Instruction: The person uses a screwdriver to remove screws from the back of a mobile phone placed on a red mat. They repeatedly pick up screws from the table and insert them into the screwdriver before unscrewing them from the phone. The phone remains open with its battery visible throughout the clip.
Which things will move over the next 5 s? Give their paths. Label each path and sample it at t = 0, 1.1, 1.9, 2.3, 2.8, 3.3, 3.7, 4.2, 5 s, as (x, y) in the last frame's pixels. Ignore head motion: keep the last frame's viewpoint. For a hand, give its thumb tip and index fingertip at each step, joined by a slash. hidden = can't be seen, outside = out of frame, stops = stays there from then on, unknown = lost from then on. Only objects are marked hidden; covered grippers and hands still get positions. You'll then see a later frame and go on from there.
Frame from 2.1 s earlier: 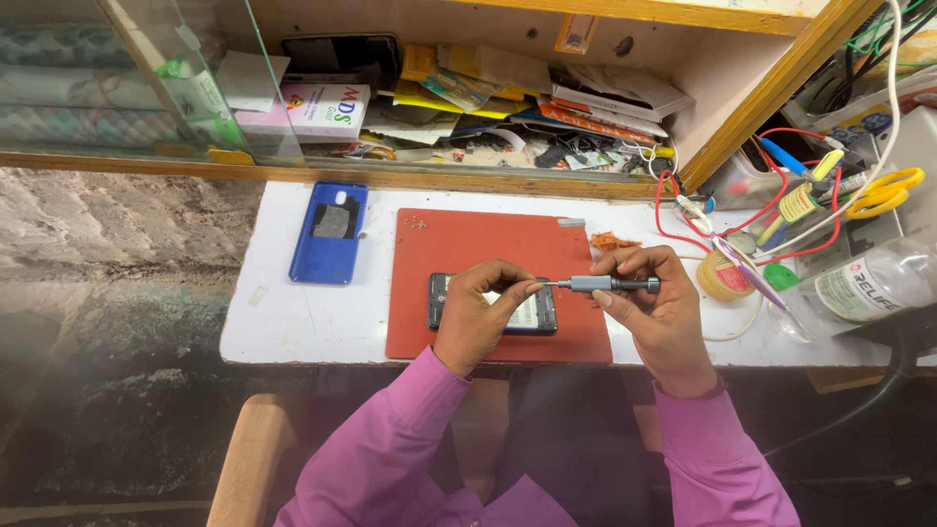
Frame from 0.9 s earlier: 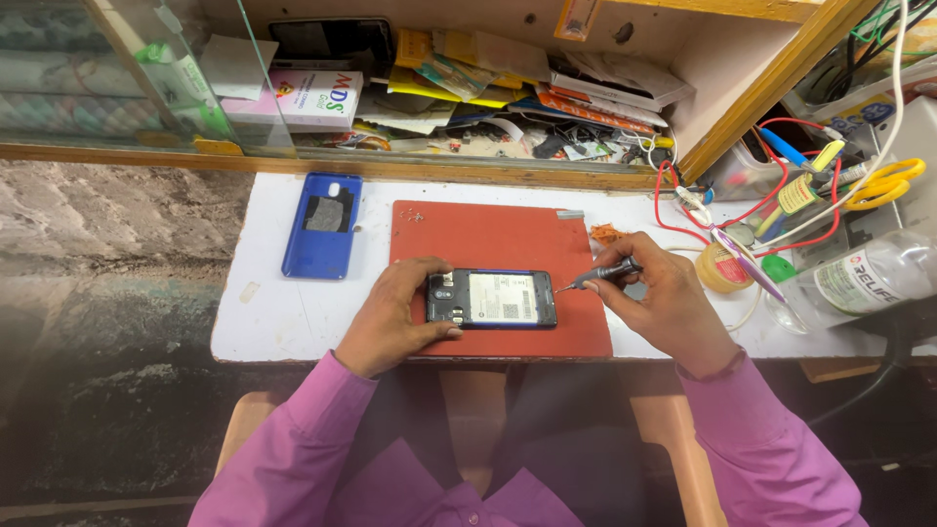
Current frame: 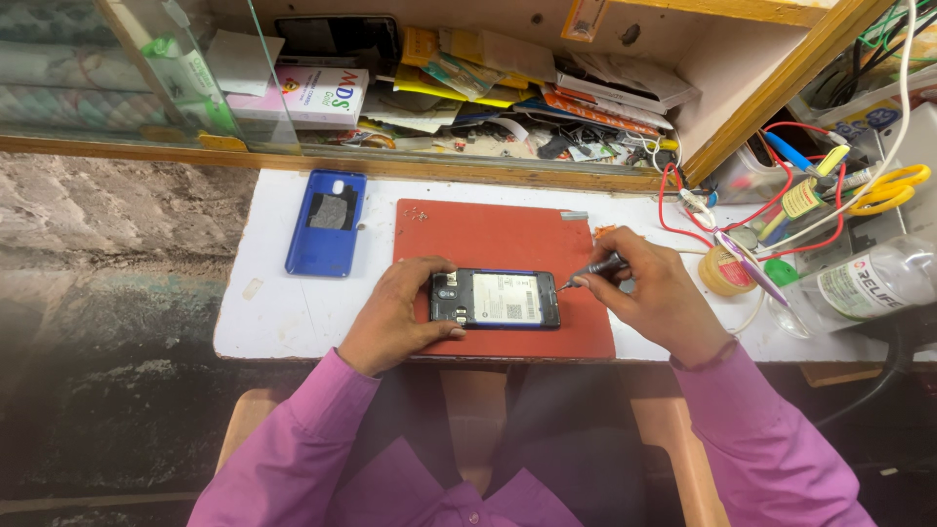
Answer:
grey precision screwdriver: (599, 268) (583, 258) (580, 266) (581, 265) (584, 264) (582, 263) (588, 268) (580, 265) (637, 287)
left hand: (460, 334)/(448, 268) (448, 333)/(443, 267) (447, 335)/(444, 269) (448, 335)/(443, 270) (446, 334)/(444, 271) (448, 335)/(443, 270) (448, 335)/(444, 271) (443, 313)/(439, 265) (406, 202)/(395, 209)
right hand: (581, 280)/(596, 255) (564, 268)/(580, 254) (561, 294)/(552, 248) (576, 281)/(555, 247) (560, 283)/(569, 243) (560, 264)/(570, 247) (569, 274)/(580, 259) (565, 277)/(563, 253) (617, 293)/(630, 267)

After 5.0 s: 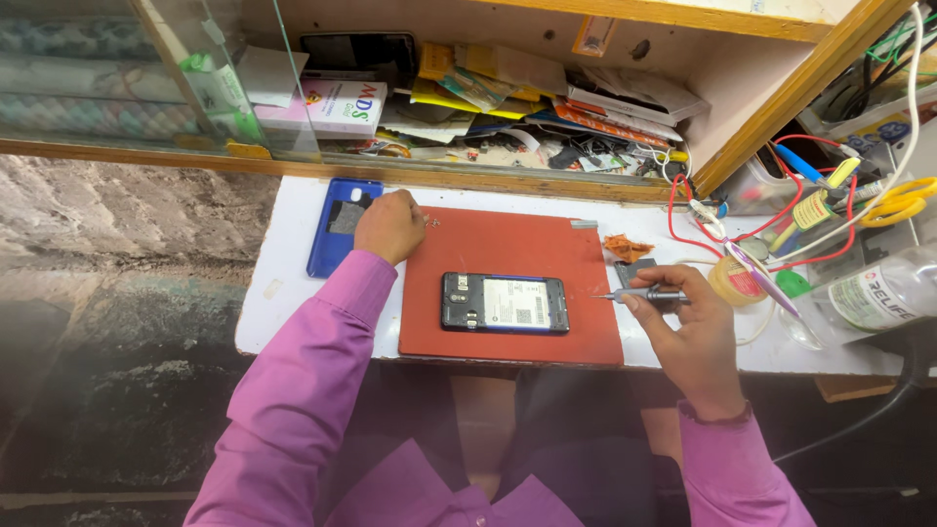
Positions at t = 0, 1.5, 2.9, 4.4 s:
grey precision screwdriver: (647, 296) (578, 276) (624, 265) (600, 258)
left hand: (422, 211)/(412, 218) (511, 260)/(496, 238) (470, 339)/(463, 274) (466, 337)/(462, 277)
right hand: (627, 301)/(641, 276) (578, 284)/(599, 266) (619, 271)/(630, 248) (585, 270)/(596, 252)

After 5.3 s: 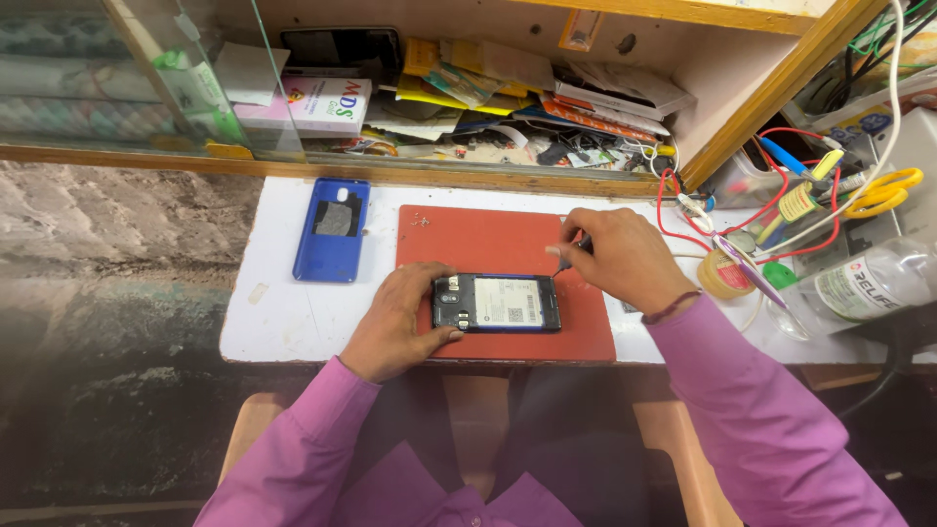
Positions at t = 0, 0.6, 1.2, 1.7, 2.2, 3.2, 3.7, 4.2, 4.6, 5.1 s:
grey precision screwdriver: (577, 247) (578, 247) (574, 246) (578, 244) (576, 243) (576, 241) (572, 249) (641, 278) (640, 302) (640, 308)
left hand: (455, 336)/(448, 273) (455, 337)/(448, 274) (454, 336)/(448, 273) (455, 335)/(448, 274) (454, 337)/(447, 273) (457, 337)/(448, 274) (444, 302)/(429, 256) (417, 220)/(407, 222) stops
right hand: (558, 252)/(575, 247) (558, 256)/(576, 246) (559, 251)/(571, 249) (559, 252)/(564, 240) (559, 261)/(558, 226) (560, 253)/(562, 227) (557, 262)/(560, 233) (635, 279)/(654, 259) (637, 304)/(653, 284) (637, 310)/(655, 292)

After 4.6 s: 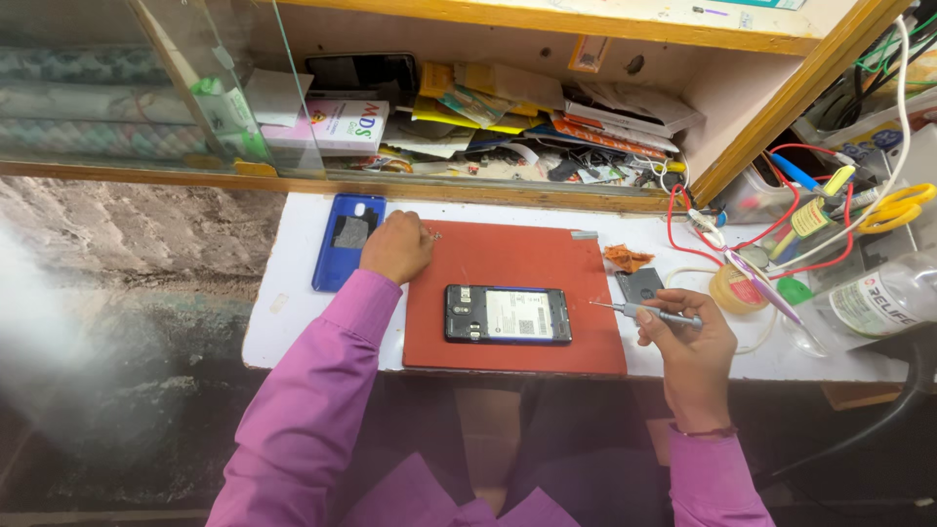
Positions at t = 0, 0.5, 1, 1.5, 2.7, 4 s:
grey precision screwdriver: (649, 313) (648, 320) (655, 326) (644, 314) (587, 310) (626, 300)
left hand: (427, 234)/(419, 236) (427, 236)/(423, 238) (430, 252)/(422, 247) (468, 256)/(458, 256) (522, 283)/(503, 272) (487, 297)/(469, 281)
right hand: (645, 315)/(661, 296) (646, 321)/(663, 304) (654, 328)/(670, 311) (647, 316)/(665, 299) (584, 324)/(606, 307) (623, 308)/(644, 282)

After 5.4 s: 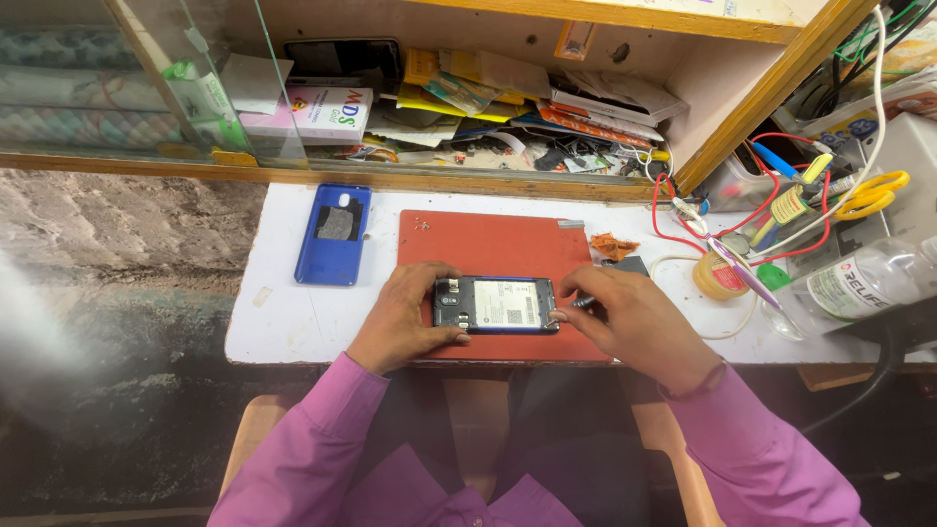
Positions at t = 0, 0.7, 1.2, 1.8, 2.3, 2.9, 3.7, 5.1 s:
grey precision screwdriver: (583, 303) (566, 301) stops
left hand: (464, 340)/(453, 275) (463, 340)/(452, 275) (462, 339)/(452, 276) (463, 339)/(453, 276) (464, 338)/(454, 276) (464, 339)/(454, 278) (444, 285)/(444, 278) (415, 257)/(413, 252)
right hand: (562, 312)/(569, 292) (551, 315)/(552, 288) (543, 302)/(549, 288) (551, 309)/(550, 288) (551, 314)/(534, 277) (551, 317)/(537, 276) (546, 309)/(552, 292) (545, 311)/(543, 274)

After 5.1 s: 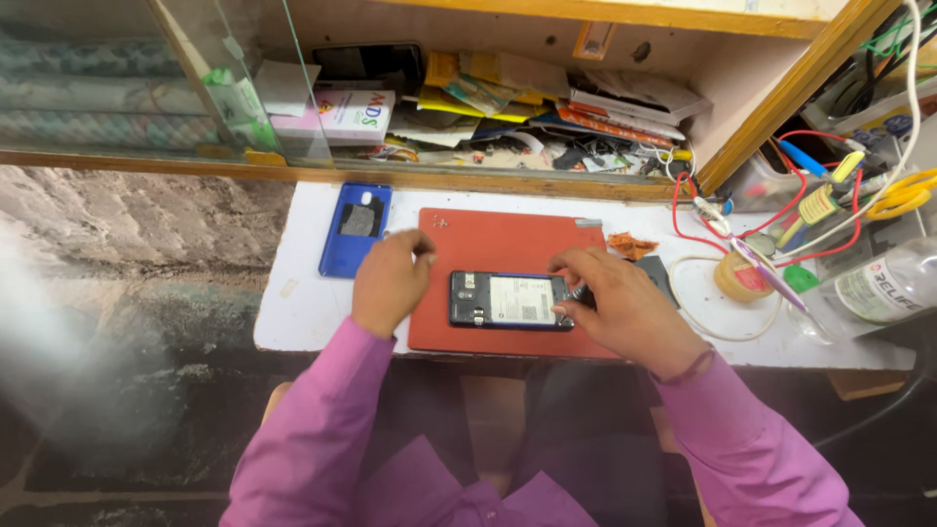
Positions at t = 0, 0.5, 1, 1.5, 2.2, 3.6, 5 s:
grey precision screwdriver: (580, 296) (587, 302) (610, 280) (553, 269) (546, 275) (607, 290) (594, 285)
left hand: (432, 254)/(431, 250) (442, 224)/(430, 230) (456, 238)/(451, 238) (487, 261)/(473, 249) (484, 257)/(470, 245) (474, 339)/(466, 265) (475, 339)/(466, 265)
right hand: (559, 309)/(557, 272) (566, 313)/(567, 281) (597, 286)/(612, 256) (549, 277)/(566, 259) (535, 285)/(554, 268) (597, 299)/(600, 264) (588, 297)/(586, 263)

